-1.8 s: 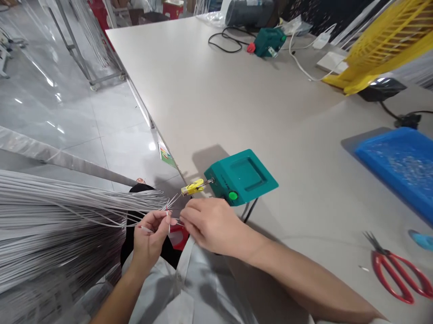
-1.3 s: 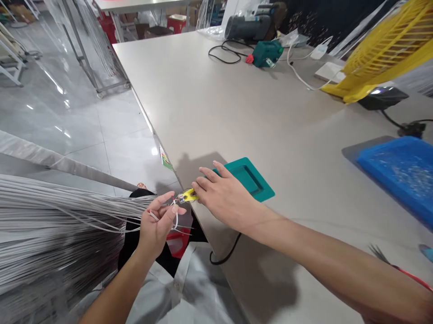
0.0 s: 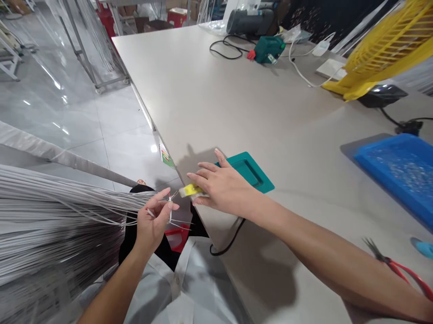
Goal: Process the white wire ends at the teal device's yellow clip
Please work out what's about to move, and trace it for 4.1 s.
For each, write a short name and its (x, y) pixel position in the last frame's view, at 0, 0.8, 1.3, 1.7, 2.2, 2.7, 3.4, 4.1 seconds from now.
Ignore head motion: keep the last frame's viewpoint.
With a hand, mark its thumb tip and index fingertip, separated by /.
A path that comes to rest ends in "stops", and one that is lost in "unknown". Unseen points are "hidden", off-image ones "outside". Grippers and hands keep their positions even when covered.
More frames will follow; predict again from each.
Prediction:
single white wire: (161, 212) (156, 229) hidden hidden hidden hidden hidden hidden
left hand: (173, 202)/(169, 189) (173, 222)/(172, 225) (176, 215)/(178, 203) (169, 215)/(177, 202) (171, 211)/(173, 206) (175, 215)/(176, 217) (170, 216)/(172, 221) (172, 218)/(174, 224)
right hand: (193, 198)/(189, 176) (176, 215)/(172, 219) (171, 227)/(161, 220) (178, 208)/(180, 218) (177, 215)/(168, 221) (175, 210)/(174, 213) (181, 206)/(174, 202) (184, 212)/(173, 215)

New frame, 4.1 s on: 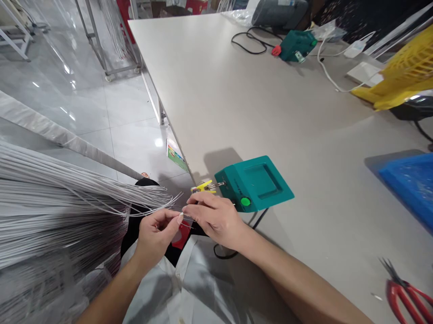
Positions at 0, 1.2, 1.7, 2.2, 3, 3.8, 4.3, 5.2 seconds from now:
single white wire: (177, 215) (176, 221) (177, 219) (178, 226) (177, 218) (178, 225) (176, 224) (187, 210)
left hand: (181, 216)/(183, 222) (178, 222)/(179, 234) (182, 219)/(183, 228) (182, 224)/(181, 230) (182, 222)/(181, 224) (184, 227)/(181, 225) (180, 222)/(179, 223) (189, 197)/(184, 180)
right hand: (195, 211)/(183, 213) (188, 222)/(181, 226) (185, 216)/(182, 219) (190, 222)/(182, 219) (181, 214)/(180, 216) (186, 218)/(182, 223) (186, 217)/(180, 214) (215, 185)/(213, 189)

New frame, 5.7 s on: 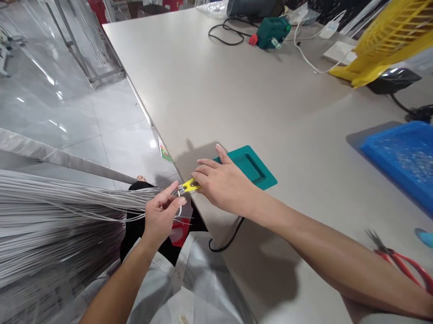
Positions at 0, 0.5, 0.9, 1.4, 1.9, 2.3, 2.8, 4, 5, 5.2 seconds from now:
single white wire: (180, 205) (173, 206) (168, 219) (174, 222) hidden hidden hidden hidden hidden hidden
single white wire: hidden hidden hidden hidden (128, 225) (160, 216) (157, 223) (164, 220) (160, 227) (160, 220)
left hand: (183, 198)/(176, 182) (174, 200)/(167, 184) (170, 209)/(168, 210) (178, 222)/(177, 222) (175, 216)/(171, 201) (162, 207)/(165, 203) (172, 215)/(174, 213) (171, 221)/(172, 223) (174, 216)/(178, 217) (166, 213)/(169, 212)
right hand: (199, 184)/(196, 180) (190, 200)/(187, 173) (177, 211)/(168, 201) (188, 213)/(184, 229) (163, 239)/(161, 249) (165, 224)/(166, 234) (174, 212)/(171, 213) (172, 219)/(171, 221) (181, 212)/(176, 212) (182, 214)/(175, 218)

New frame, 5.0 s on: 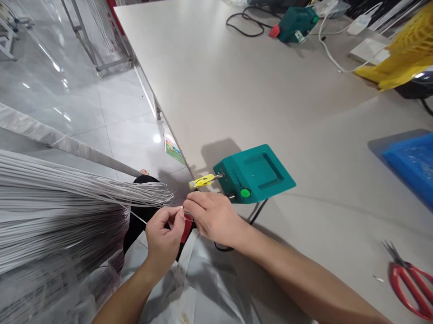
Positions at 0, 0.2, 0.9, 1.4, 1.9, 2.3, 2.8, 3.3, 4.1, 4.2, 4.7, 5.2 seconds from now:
single white wire: (168, 221) (168, 215) (171, 216) (176, 216) (167, 210) (178, 218) (176, 218) (188, 214) (187, 210) (186, 210) (180, 214) (180, 243)
left hand: (183, 212)/(186, 213) (175, 208)/(177, 207) (179, 211)/(181, 212) (185, 215)/(187, 215) (172, 206)/(173, 203) (181, 214)/(184, 214) (181, 198)/(178, 183) (191, 193)/(187, 178) (193, 195)/(186, 179) (191, 195)/(184, 179) (182, 200)/(175, 184) (189, 223)/(185, 229)
right hand: (191, 208)/(185, 207) (193, 211)/(185, 213) (188, 204)/(188, 210) (187, 209)/(182, 218) (189, 209)/(185, 210) (189, 212)/(186, 213) (214, 186)/(202, 176) (214, 176)/(209, 182) (205, 190)/(196, 165) (204, 191)/(195, 165) (203, 198)/(194, 190) (194, 225)/(190, 224)

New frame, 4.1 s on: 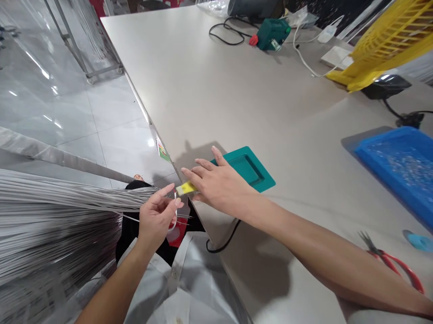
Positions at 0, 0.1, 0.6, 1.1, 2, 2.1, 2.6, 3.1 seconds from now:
bundle of white wires: (78, 191) (78, 191) (78, 191) (78, 191) (60, 193) (60, 193) (39, 212) outside
single white wire: (175, 214) (174, 215) (167, 219) (166, 249) hidden hidden hidden hidden
left hand: (180, 199)/(174, 184) (178, 200)/(172, 184) (168, 206)/(162, 189) (175, 228)/(172, 234) (118, 192)/(106, 190) (117, 186)/(107, 186) (113, 221)/(113, 226) (132, 231)/(133, 219)
right hand: (193, 193)/(183, 170) (193, 194)/(182, 170) (187, 202)/(179, 195) (178, 230)/(175, 229) (183, 214)/(176, 221) (180, 214)/(175, 221) (138, 253)/(135, 228) (127, 243)/(120, 212)

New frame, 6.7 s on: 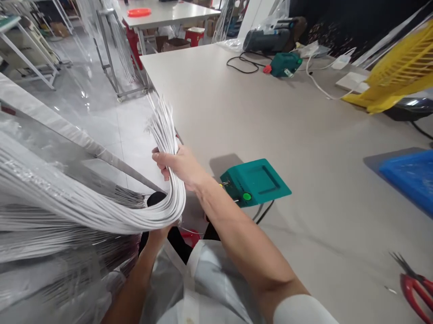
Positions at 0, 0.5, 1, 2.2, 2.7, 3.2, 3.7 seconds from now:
bundle of white wires: (112, 212) (127, 189) (111, 217) (127, 214) (126, 214) (129, 213) (132, 206)
right hand: (154, 156)/(155, 156) (153, 158)/(156, 155) (161, 195)/(163, 199) (171, 225)/(165, 209) (188, 198)/(181, 202) (189, 195)/(185, 207) (190, 199)/(177, 193)

